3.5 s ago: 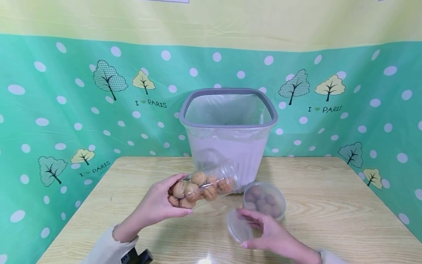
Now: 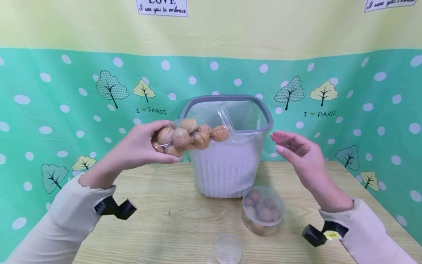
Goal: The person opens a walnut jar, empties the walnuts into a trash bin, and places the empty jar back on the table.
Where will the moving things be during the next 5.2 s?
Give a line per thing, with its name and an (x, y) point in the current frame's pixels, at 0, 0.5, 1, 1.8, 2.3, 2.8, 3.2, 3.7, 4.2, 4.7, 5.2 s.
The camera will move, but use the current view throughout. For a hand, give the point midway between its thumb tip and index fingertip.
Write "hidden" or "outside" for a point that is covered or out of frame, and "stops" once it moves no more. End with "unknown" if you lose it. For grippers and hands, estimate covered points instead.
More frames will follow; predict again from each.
clear plastic jar: (193, 132) (186, 117) (187, 103) (190, 97) (191, 94) (192, 96) stops
bunch of light brown walnuts: (187, 137) (181, 121) (183, 107) (186, 99) (187, 97) (189, 98) (188, 99) (186, 100) (187, 100) (188, 101) (190, 100)
left hand: (176, 144) (170, 127) (171, 113) (173, 104) (173, 100) (175, 100) (174, 99) (171, 101) (169, 103) (170, 100) (172, 100)
right hand: (274, 141) (269, 115) (264, 111) stops

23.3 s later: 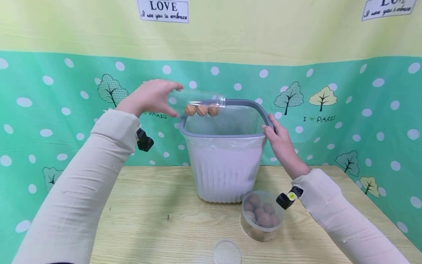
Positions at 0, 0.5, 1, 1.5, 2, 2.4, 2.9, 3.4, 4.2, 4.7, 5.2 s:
clear plastic jar: (196, 103) (197, 105) (196, 103) (195, 104) (195, 104) (195, 103) (195, 104) (196, 103) (198, 103) (196, 100) (185, 88)
bunch of light brown walnuts: (202, 111) (201, 113) (211, 113) (211, 113) (211, 114) (211, 114) (210, 113) (212, 113) (216, 112) hidden hidden

